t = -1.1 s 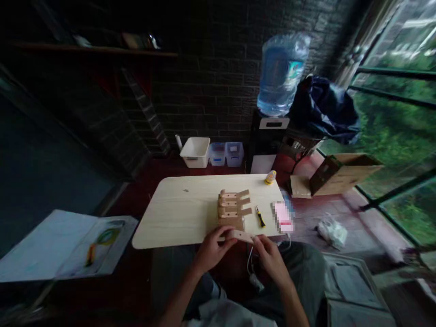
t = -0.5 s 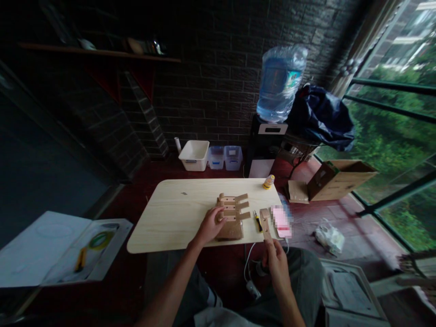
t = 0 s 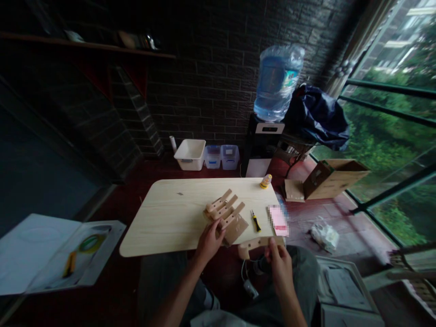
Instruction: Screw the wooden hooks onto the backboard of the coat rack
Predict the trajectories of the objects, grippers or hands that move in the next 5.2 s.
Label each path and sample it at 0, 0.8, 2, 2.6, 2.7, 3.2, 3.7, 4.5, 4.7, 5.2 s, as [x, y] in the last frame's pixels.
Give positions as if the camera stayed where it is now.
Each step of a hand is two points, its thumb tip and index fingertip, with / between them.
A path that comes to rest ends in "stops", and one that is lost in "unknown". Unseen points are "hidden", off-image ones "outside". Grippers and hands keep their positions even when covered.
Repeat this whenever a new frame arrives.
wooden hook: [259, 243] [242, 231] hidden [249, 249] [250, 251] [249, 251] [247, 250] [251, 230] stops
wooden backboard with three hooks: [227, 220] [225, 220] [225, 220] [225, 220] [225, 220] [225, 220] [225, 220] [227, 220] [228, 221] [222, 228]
small metal screw: hidden hidden hidden [177, 198] [177, 198] [173, 202] [173, 203] [211, 205] hidden hidden
left hand: [224, 231]/[222, 220] [238, 261]/[240, 254] [179, 197]/[182, 197] [175, 200]/[176, 199] [173, 200]/[174, 199] [171, 204]/[171, 204] [171, 208]/[170, 206] [207, 206]/[209, 205] [212, 211]/[213, 210] [204, 224]/[206, 224]
right hand: [272, 243]/[269, 252] [240, 237]/[241, 229] unknown

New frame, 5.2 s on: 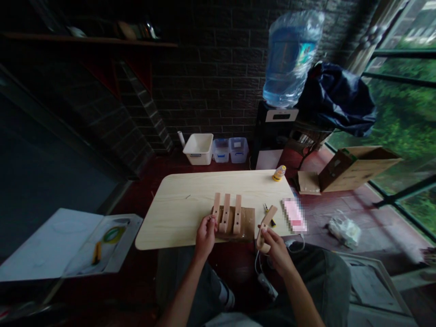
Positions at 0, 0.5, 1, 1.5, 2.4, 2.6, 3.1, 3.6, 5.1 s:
wooden hook: [264, 225] [251, 216] [248, 215] [242, 225] [237, 237] [240, 237] [237, 234] [237, 229] [238, 228]
wooden backboard with three hooks: [234, 223] [231, 221] [232, 220] [229, 219] [231, 214] stops
left hand: [214, 219]/[216, 218] [213, 220]/[215, 220] [213, 217]/[215, 217] [215, 194]/[217, 194] [215, 218]/[217, 214] [212, 225]/[214, 223] [214, 237]/[219, 236] [221, 238]/[218, 225] [221, 234]/[220, 227]
right hand: [264, 233]/[260, 229] [251, 221]/[251, 217] [248, 220]/[252, 209] [239, 231]/[256, 210] [244, 234]/[246, 234] [248, 236]/[249, 238] [247, 237]/[246, 234] [245, 229]/[245, 229] [248, 228]/[248, 229]

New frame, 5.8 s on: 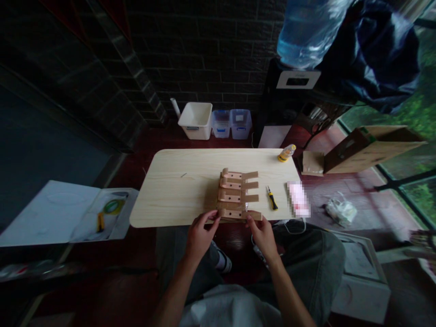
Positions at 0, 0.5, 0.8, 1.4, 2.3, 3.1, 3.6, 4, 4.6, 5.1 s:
small metal screw: hidden hidden hidden hidden hidden [205, 222] [227, 230] [226, 226] [225, 221] hidden
left hand: [218, 220]/[217, 213] [218, 220]/[216, 213] [218, 220]/[216, 213] [218, 220]/[217, 213] [216, 220]/[214, 213] [200, 224]/[205, 219] [229, 237]/[232, 231] [226, 230]/[228, 226] [225, 226]/[226, 221] [225, 217]/[228, 216]

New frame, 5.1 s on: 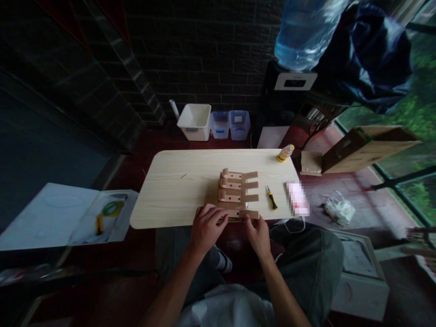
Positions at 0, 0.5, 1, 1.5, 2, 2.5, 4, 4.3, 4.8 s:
left hand: [226, 216]/[229, 215] [228, 215]/[233, 214] [228, 214]/[232, 213] [227, 216]/[233, 208] [226, 231]/[222, 224] [230, 219]/[231, 212] stops

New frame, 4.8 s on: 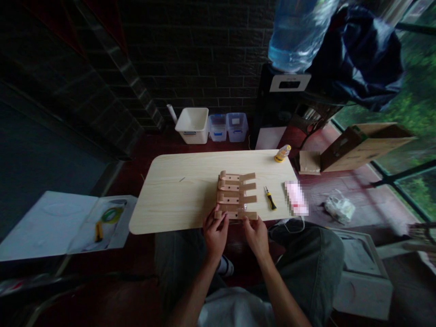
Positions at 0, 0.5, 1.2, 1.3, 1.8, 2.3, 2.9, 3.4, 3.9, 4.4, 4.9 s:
wooden hook: [236, 215] [236, 215] [236, 215] [236, 215] [236, 216] [236, 216] [235, 216] [229, 217] [226, 218] [222, 216] [221, 216]
yellow and black screwdriver: [270, 199] [270, 199] [270, 199] [270, 199] [270, 199] [273, 199] [251, 207] [232, 212] [230, 212] [226, 212] [225, 213]
right hand: [245, 218]/[244, 216] [245, 217]/[244, 215] [245, 218]/[244, 216] [245, 218]/[244, 217] [265, 216]/[265, 210] [271, 201]/[274, 205] [246, 211]/[246, 207] [230, 217]/[231, 213] [228, 217]/[228, 214] [224, 218]/[226, 213] [224, 219]/[225, 214]

